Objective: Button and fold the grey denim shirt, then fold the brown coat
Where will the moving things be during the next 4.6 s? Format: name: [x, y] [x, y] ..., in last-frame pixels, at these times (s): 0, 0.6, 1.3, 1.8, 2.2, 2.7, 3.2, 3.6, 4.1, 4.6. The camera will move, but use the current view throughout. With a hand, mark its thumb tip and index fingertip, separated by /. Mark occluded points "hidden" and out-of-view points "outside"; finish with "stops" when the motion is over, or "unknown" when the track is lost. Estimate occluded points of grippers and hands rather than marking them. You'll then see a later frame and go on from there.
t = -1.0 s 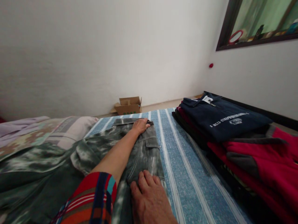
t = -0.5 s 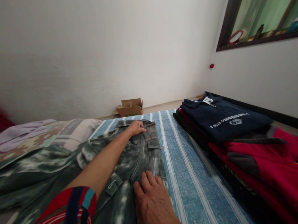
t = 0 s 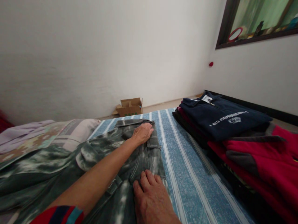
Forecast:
grey tie-dye denim shirt: [117, 184] [119, 185] [116, 199] [104, 212] [100, 216] [100, 219] [99, 223] [100, 223] outside outside
left hand: [152, 130]/[152, 129] [160, 135]/[155, 128] [160, 147]/[155, 138] [122, 190]/[129, 166] [107, 211]/[117, 176] [99, 216]/[115, 181] [95, 219]/[108, 194] [96, 216]/[105, 188] [91, 201]/[101, 184] [68, 208]/[81, 191]
right hand: [132, 200]/[134, 184] [134, 200]/[134, 183] [137, 200]/[134, 185] [139, 201]/[134, 189] [139, 202]/[134, 191] stops

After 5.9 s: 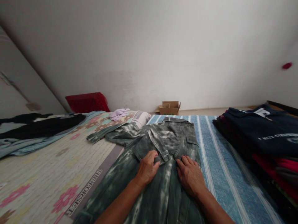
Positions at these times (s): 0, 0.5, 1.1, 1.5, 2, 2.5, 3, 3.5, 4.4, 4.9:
grey tie-dye denim shirt: [156, 167] [156, 168] [156, 170] [157, 171] [157, 171] [157, 173] [158, 173] [158, 174] [154, 176] [157, 174]
left hand: [157, 162]/[159, 156] [152, 157]/[150, 143] [157, 166]/[160, 153] [158, 166]/[161, 154] [159, 165]/[162, 153] [153, 160]/[159, 153] [152, 157]/[155, 152] [154, 159]/[157, 155] [145, 154]/[146, 152] unknown
right hand: [179, 167]/[176, 161] [179, 167]/[176, 161] [179, 167]/[176, 161] [180, 167]/[177, 162] [180, 168]/[177, 162] [181, 169]/[178, 162] [181, 169]/[178, 163] [180, 170]/[179, 163] [182, 172]/[180, 165] [182, 173]/[180, 166]

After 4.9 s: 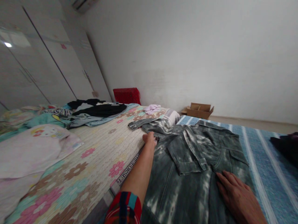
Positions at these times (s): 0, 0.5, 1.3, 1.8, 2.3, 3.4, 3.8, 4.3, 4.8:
right hand: [221, 185]/[217, 175] [222, 185]/[217, 175] [222, 185]/[217, 175] [220, 181]/[216, 172] [220, 178]/[215, 171] stops

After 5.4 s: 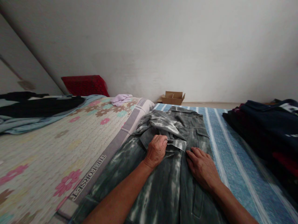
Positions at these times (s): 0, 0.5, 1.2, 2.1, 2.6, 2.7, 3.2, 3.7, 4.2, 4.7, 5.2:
left hand: [165, 140]/[168, 142] [167, 142]/[170, 143] [170, 147]/[171, 148] [161, 139]/[162, 143] [155, 131]/[156, 137] [155, 132]/[156, 138] [157, 135]/[156, 140] [161, 140]/[164, 142] [166, 144]/[168, 147] [168, 147]/[170, 149] [166, 150]/[173, 145]

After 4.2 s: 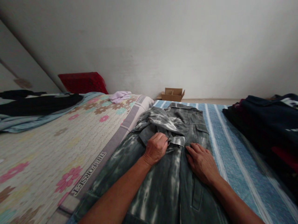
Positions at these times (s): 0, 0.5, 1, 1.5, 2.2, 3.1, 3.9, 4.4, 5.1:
left hand: [166, 141]/[167, 143] [168, 143]/[169, 146] [165, 146]/[173, 141] [165, 147]/[169, 145] [166, 149]/[168, 146] [164, 150]/[172, 138] [172, 147]/[176, 140] [169, 146]/[169, 142] [166, 148]/[167, 146]
right hand: [189, 154]/[185, 147] [189, 154]/[186, 148] [189, 154]/[186, 148] [189, 154]/[186, 148] [189, 154]/[186, 148] [174, 146]/[177, 145] stops

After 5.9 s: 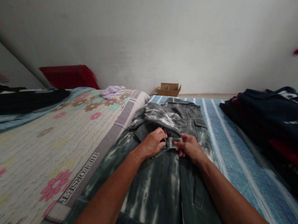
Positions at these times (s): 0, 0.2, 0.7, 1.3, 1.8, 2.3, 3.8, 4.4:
left hand: [164, 144]/[168, 142] [163, 144]/[167, 139] [165, 143]/[167, 143] [165, 138]/[168, 141] [167, 137]/[168, 141] [167, 138]/[168, 141] [167, 138]/[170, 142] [151, 125]/[153, 126]
right hand: [173, 143]/[177, 143] [173, 143]/[177, 142] [174, 143]/[177, 142] [175, 142]/[178, 139] [175, 143]/[177, 140] [175, 143]/[177, 139] [174, 141]/[176, 133] [178, 134]/[182, 130]

